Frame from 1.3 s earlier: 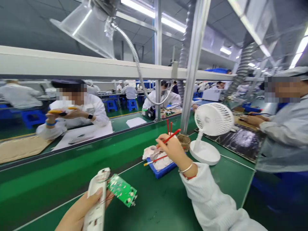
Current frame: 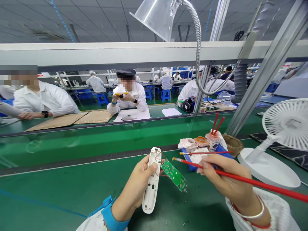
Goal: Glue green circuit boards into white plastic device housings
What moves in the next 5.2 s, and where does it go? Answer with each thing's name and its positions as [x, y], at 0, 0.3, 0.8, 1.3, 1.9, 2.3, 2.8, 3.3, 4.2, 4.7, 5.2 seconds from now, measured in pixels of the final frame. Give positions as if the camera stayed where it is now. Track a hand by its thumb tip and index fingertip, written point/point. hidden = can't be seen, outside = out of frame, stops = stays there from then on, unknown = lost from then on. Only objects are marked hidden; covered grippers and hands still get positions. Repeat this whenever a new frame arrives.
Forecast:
white plastic device housing: [152, 180] [148, 178] [150, 179] [154, 180] [157, 162] [155, 158] [156, 158] [158, 160] stops
green circuit board with display: [174, 175] [171, 172] [173, 173] [175, 177] [176, 183] [167, 176] [166, 174] [167, 174] [167, 171] [163, 174] [162, 170]
red glue brush: [238, 178] [229, 143] [213, 158] stops
left hand: [160, 162]/[161, 163] [156, 159]/[159, 158] [158, 160]/[160, 159] [162, 163]/[165, 155] [157, 165]/[164, 151] [152, 165]/[164, 158] [152, 166]/[165, 157] [155, 167]/[167, 162] [163, 170]/[169, 159] [160, 166]/[168, 167] [160, 165]/[168, 161]
right hand: [203, 164]/[202, 160] [209, 140]/[213, 145] [206, 157]/[214, 168] [174, 165]/[170, 172] [172, 178]/[168, 173] [162, 177]/[164, 169] [161, 174]/[163, 165] [162, 167]/[164, 163] [161, 163]/[165, 163] [158, 168]/[163, 165] [159, 165]/[161, 162]

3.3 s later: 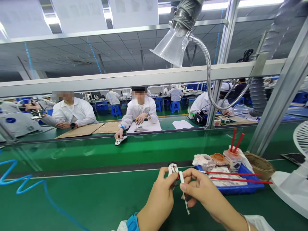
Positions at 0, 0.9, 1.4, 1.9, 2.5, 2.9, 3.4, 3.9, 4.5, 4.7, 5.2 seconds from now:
white plastic device housing: [173, 175] [174, 178] [175, 179] [173, 177] [175, 186] [175, 186] [175, 186] [175, 184] [170, 185] [165, 181] [166, 182]
green circuit board with display: [184, 192] [184, 188] [180, 191] [178, 187] [180, 179] [178, 179] [177, 178] [176, 178] [172, 184] [169, 186] [170, 191]
left hand: [170, 182]/[183, 178] [179, 187]/[185, 175] [176, 182]/[184, 184] [175, 181]/[184, 178] [172, 167]/[175, 161] [173, 168]/[174, 162] [173, 169]/[172, 163] [172, 170]/[170, 157] [164, 163]/[167, 165] [168, 168]/[166, 168] [169, 173]/[169, 170]
right hand: [179, 183]/[181, 179] [178, 178]/[181, 179] [174, 184]/[178, 182] [175, 181]/[177, 177] [179, 175]/[176, 161] [177, 177]/[175, 162] [177, 176]/[176, 162] [177, 176]/[173, 162] [173, 187]/[171, 170] [172, 193]/[169, 177] [174, 196]/[169, 180]

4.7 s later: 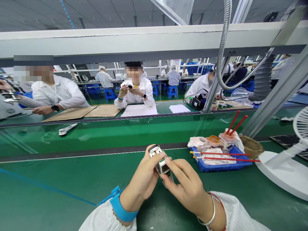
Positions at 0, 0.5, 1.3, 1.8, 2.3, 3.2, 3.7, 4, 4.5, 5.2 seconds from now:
left hand: [164, 151]/[161, 151] [164, 156]/[165, 154] [161, 146]/[170, 152] [163, 149]/[167, 151] [163, 149]/[167, 151] [173, 158]/[170, 153] [165, 151]/[167, 151] [166, 152]/[163, 152] [168, 156]/[164, 153] [149, 120]/[151, 123]
right hand: [167, 175]/[165, 161] [169, 178]/[164, 164] [172, 171]/[167, 153] [171, 167]/[168, 151] [170, 167]/[168, 151] [170, 166]/[164, 159] [165, 168]/[166, 155] [161, 170]/[160, 173] [163, 170]/[164, 181] [222, 162]/[215, 159]

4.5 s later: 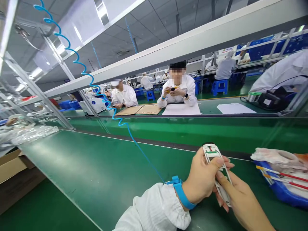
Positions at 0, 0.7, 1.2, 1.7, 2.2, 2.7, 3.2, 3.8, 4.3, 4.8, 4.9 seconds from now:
white plastic device housing: hidden [206, 128] [198, 127] [164, 121] stops
green circuit board with display: hidden [206, 127] [198, 125] [164, 120] stops
red glue brush: [291, 184] [291, 184] outside outside outside outside outside outside outside outside outside
white plastic device housing: hidden outside outside outside outside outside outside outside outside [265, 128] [256, 129]
green circuit board with display: hidden hidden outside outside outside outside outside outside outside outside [259, 114]
left hand: [225, 156]/[216, 153] [192, 119]/[194, 122] [191, 120]/[182, 119] [218, 155]/[213, 165] [205, 155]/[214, 149] [204, 155]/[214, 151] [230, 165]/[237, 165] [286, 185]/[277, 192] [229, 134]/[229, 134] [256, 128]/[251, 129] [246, 126]/[242, 127]
right hand: [213, 171]/[213, 184] outside outside outside outside outside [307, 137]/outside outside outside outside outside

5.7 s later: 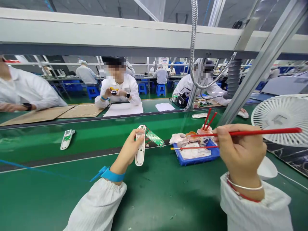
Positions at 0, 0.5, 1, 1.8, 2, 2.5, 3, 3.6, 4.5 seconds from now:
red glue brush: [245, 133] [171, 155] [172, 153] [206, 139] [184, 152] [160, 166] [167, 159] [166, 162] [215, 150]
white plastic device housing: hidden [138, 166] [154, 148] [169, 154] [164, 141] [132, 155] [141, 156] [145, 160] [143, 161]
green circuit board with display: [154, 138] [155, 147] [161, 160] [172, 174] [181, 153] [153, 149] [155, 144] [156, 149] [158, 156]
left hand: [145, 135]/[143, 133] [153, 143]/[151, 140] [156, 142]/[157, 140] [167, 156]/[168, 153] [160, 146]/[161, 146] [147, 145]/[148, 147] [145, 145]/[155, 148] [154, 152]/[157, 149] [153, 150]/[155, 154]
right hand: [215, 129]/[217, 130] [162, 153]/[157, 153] [166, 151]/[158, 152] [195, 140]/[188, 139] [175, 154]/[173, 157] [156, 162]/[147, 161] [159, 153]/[154, 151] [157, 159]/[154, 158] [233, 137]/[225, 145]

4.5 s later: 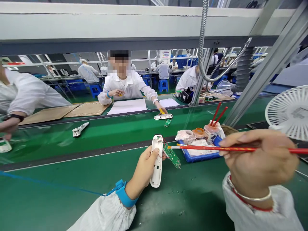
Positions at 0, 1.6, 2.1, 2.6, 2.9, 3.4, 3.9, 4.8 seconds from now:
red glue brush: [238, 150] [209, 147] [211, 147] stops
white plastic device housing: [156, 161] [143, 152] [155, 156] [154, 157] [152, 146] [155, 148] [155, 164] [155, 164]
green circuit board with display: [172, 156] [160, 145] [163, 150] [166, 157] [168, 161] [164, 154] [164, 152] [168, 152]
left hand: [160, 147]/[163, 151] [146, 138]/[147, 140] [155, 148]/[160, 146] [157, 149]/[159, 140] [151, 149]/[162, 138] [152, 152]/[165, 144] [155, 155]/[167, 143] [163, 157]/[166, 141]
right hand: [254, 134]/[243, 142] [211, 145]/[217, 154] unknown

